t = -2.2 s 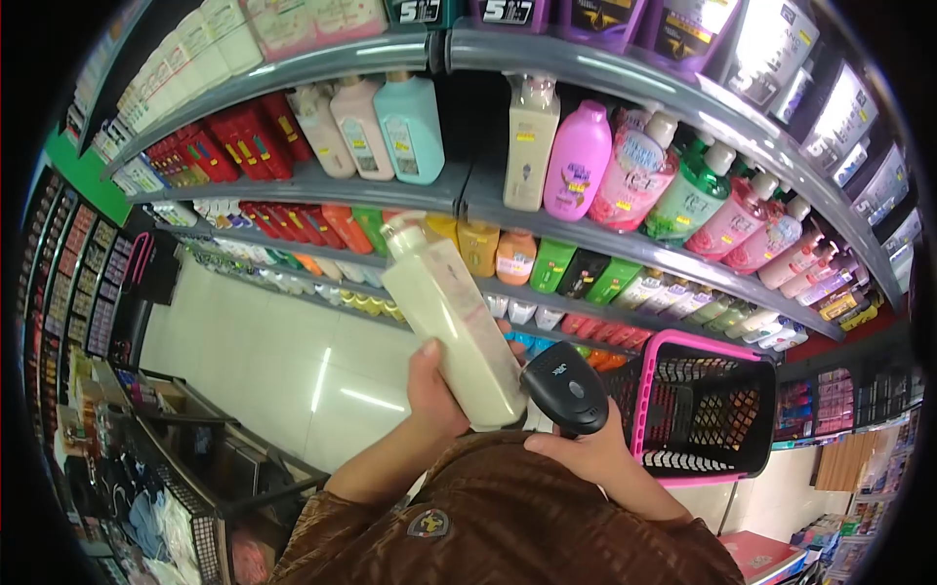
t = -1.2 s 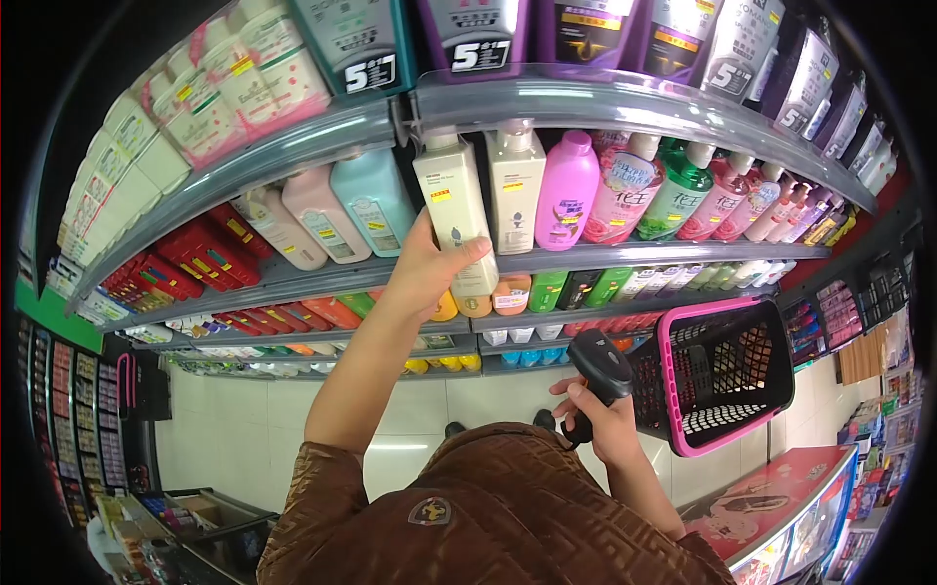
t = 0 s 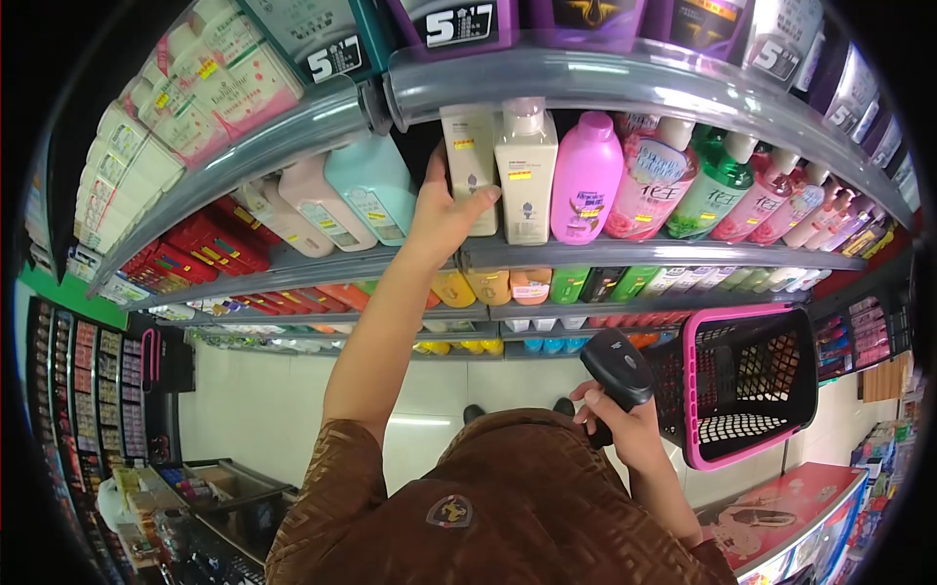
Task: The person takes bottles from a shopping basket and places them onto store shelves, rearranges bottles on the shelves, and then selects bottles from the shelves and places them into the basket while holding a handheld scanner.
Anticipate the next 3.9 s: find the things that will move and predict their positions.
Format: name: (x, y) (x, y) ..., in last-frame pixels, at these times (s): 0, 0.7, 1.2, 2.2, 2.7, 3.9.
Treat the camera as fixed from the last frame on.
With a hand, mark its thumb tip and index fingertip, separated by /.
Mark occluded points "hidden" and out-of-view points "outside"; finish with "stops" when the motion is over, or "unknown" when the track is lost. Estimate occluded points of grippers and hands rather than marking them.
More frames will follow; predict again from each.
black handheld barcode scanner: (615, 373) (631, 372) (618, 370) (728, 406) (757, 397) (717, 408)
cream square pump bottle: (471, 168) (468, 178) (459, 184) (700, 352) (727, 351) (694, 346)
bright pink bottle: (586, 180) (586, 180) (586, 180) (586, 180) (592, 192) (464, 182)
left hand: (495, 193)/(464, 143) (490, 186)/(462, 150) (472, 177)/(461, 159) (624, 270)/(590, 184) (619, 201)/(606, 121) (474, 172)/(437, 133)
right hand: (591, 397)/(588, 371) (607, 395)/(603, 375) (595, 392)/(587, 378) (642, 436)/(659, 380) (684, 433)/(692, 383) (630, 427)/(653, 379)

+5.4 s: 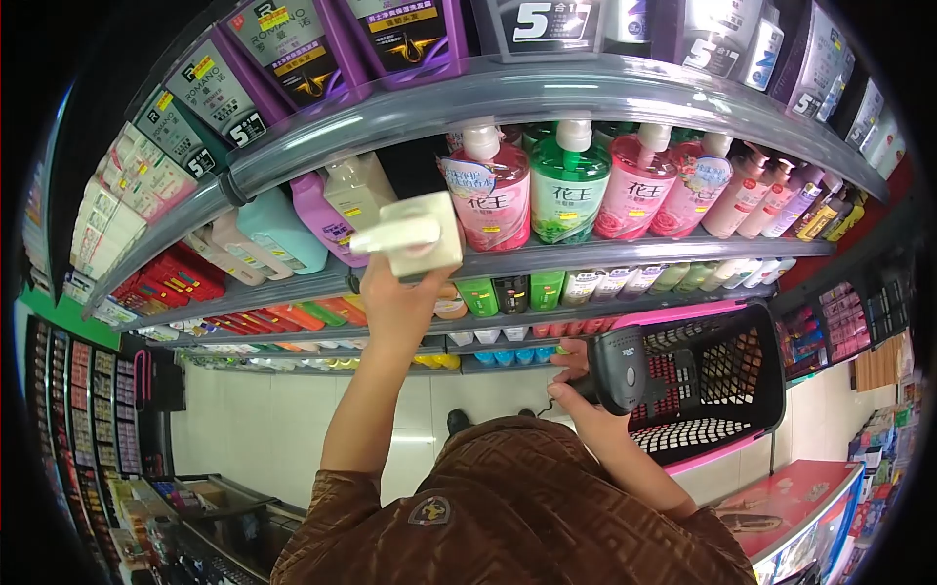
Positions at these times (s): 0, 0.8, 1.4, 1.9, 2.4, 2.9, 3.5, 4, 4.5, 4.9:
black handheld barcode scanner: (616, 371) (609, 355) (608, 360) (592, 359) (586, 367) (532, 346) (436, 285) (437, 283) (430, 294) (397, 306)
cream square pump bottle: (414, 238) (422, 216) (418, 191) (413, 199) (421, 200) (417, 199) (417, 199) (423, 197) stops
left hand: (450, 266)/(423, 238) (461, 249)/(405, 206) (437, 220)/(387, 180) (409, 243)/(386, 213) (403, 196)/(393, 141) (399, 303)/(376, 262) (398, 284)/(363, 242) (439, 300)/(409, 236) (449, 307)/(413, 235) (398, 305)/(361, 248)
right hand: (548, 390)/(571, 341) (543, 379)/(561, 338) (545, 379)/(563, 340) (539, 373)/(550, 338) (531, 385)/(547, 346) (501, 367)/(514, 343) (432, 312)/(428, 271) (430, 314)/(430, 277) (425, 319)/(426, 279) (401, 332)/(390, 292)

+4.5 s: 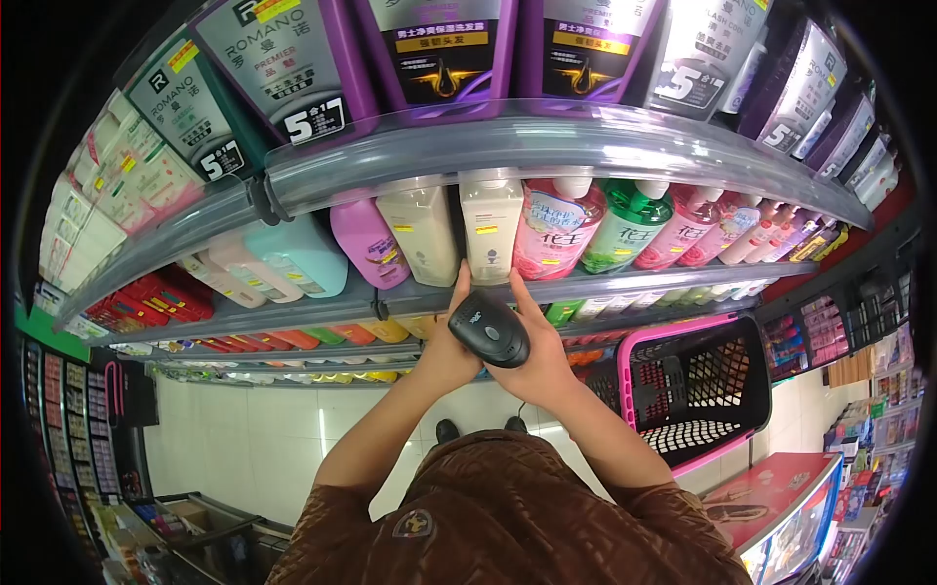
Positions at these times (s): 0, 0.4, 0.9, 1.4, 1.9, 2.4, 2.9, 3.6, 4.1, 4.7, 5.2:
black handheld barcode scanner: (489, 329) (455, 343) (440, 329) (475, 343) (513, 342) (536, 387) (533, 397) (551, 406) (488, 413) (318, 326) (318, 314)
left hand: (497, 338)/(460, 261) (443, 337)/(398, 273) (448, 330)/(410, 268) (443, 324)/(411, 266) (412, 320)/(384, 279) (380, 271)/(366, 233) (395, 276)/(380, 232) (368, 325)/(356, 296) (219, 322)/(203, 308) (244, 310)/(222, 269) (247, 309)/(228, 272)
right hand: (483, 355)/(485, 314) (459, 370)/(447, 328) (438, 363)/(436, 315) (466, 364)/(474, 321) (500, 366)/(503, 325) (526, 409)/(538, 358) (523, 418)/(537, 368) (541, 430)/(550, 384) (475, 443)/(477, 411) (316, 358)/(325, 289) (321, 340)/(330, 275)

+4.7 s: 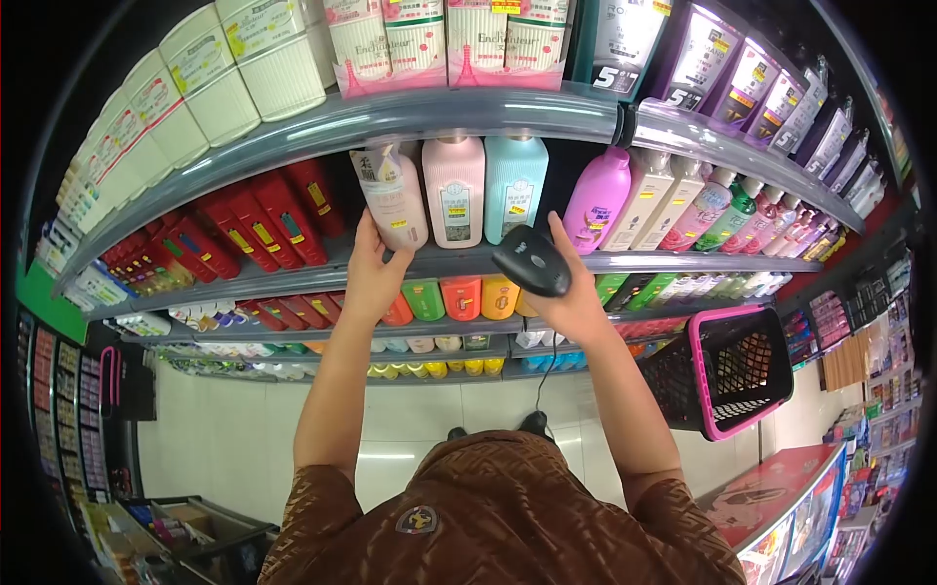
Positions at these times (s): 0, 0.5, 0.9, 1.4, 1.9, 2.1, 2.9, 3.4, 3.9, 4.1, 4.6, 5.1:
black handheld barcode scanner: (531, 262) (512, 257) (539, 337) (693, 462) (770, 486) (779, 465) (797, 387) (794, 387) (765, 381) (764, 374) (759, 386) (738, 390)
left hand: (409, 248)/(376, 202) (410, 248)/(381, 207) (418, 301)/(411, 287) (591, 427)/(593, 418) (703, 441)/(702, 433) (711, 418)/(708, 413) (768, 375)/(766, 372) (797, 410)/(794, 398) (773, 393)/(769, 391) (771, 388)/(767, 385) (764, 392)/(761, 394) (744, 398)/(740, 399)
right hand: (526, 295)/(542, 229) (511, 283)/(532, 221) (532, 362)/(543, 312) (672, 465)/(684, 458) (759, 485)/(761, 481) (769, 463)/(772, 459) (790, 399)/(788, 395) (801, 401)/(797, 390) (805, 392)/(801, 383) (807, 363)/(805, 354) (792, 276)/(793, 268) (801, 288)/(803, 281)

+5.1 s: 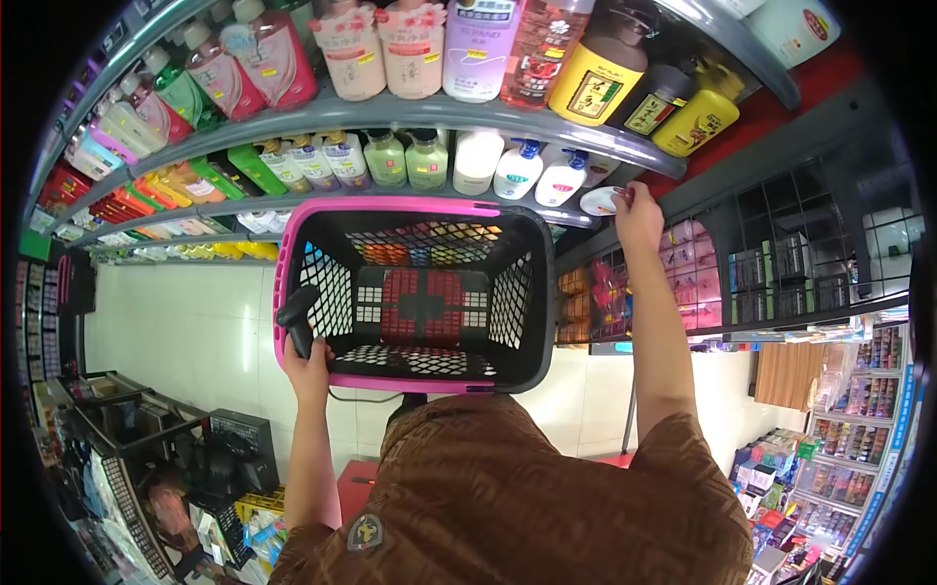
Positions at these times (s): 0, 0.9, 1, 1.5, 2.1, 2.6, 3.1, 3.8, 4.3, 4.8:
black handheld barcode scanner: (297, 317) (331, 320) stops
white bottle with red pump: (605, 200) (475, 329) (476, 332) (469, 340) stops
white bottle with red pump: (599, 167) (599, 167) (599, 167) (599, 167) (599, 167) (596, 173) (616, 203) (473, 298) (472, 321) (477, 324)
left hand: (318, 335)/(313, 334) (338, 341)/(325, 328) stops
right hand: (616, 197)/(629, 188) (480, 330)/(481, 323) (484, 333)/(483, 330) (474, 341)/(470, 344) (600, 187)/(611, 179) (604, 148)/(616, 140) (632, 205)/(649, 203) (477, 297)/(488, 292) (475, 327)/(483, 312) (464, 297)/(469, 286)

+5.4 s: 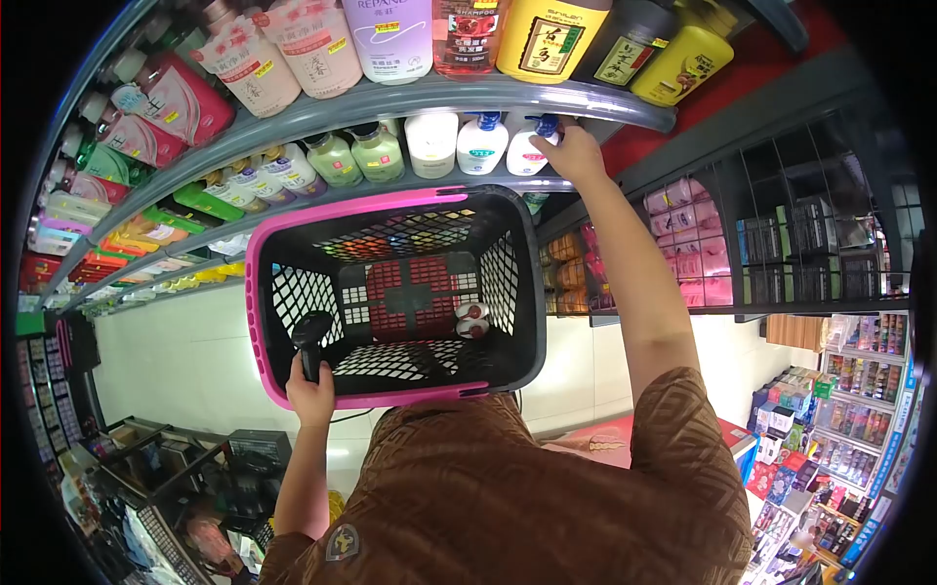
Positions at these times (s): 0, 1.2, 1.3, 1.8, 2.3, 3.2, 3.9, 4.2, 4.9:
white bottle with blue pump: (530, 149) (458, 285) (461, 289) stops
white bottle with blue pump: hidden (523, 127) (523, 127) (523, 127) (523, 127) (521, 132) (481, 236) (456, 259) (461, 278)
right hand: (533, 139)/(554, 117) (466, 287)/(474, 276) (468, 293)/(474, 284) (469, 296)/(469, 293) (472, 159)/(487, 142) (523, 108)/(538, 85) (501, 236)/(516, 214) (453, 258)/(463, 244) (465, 281)/(469, 270)

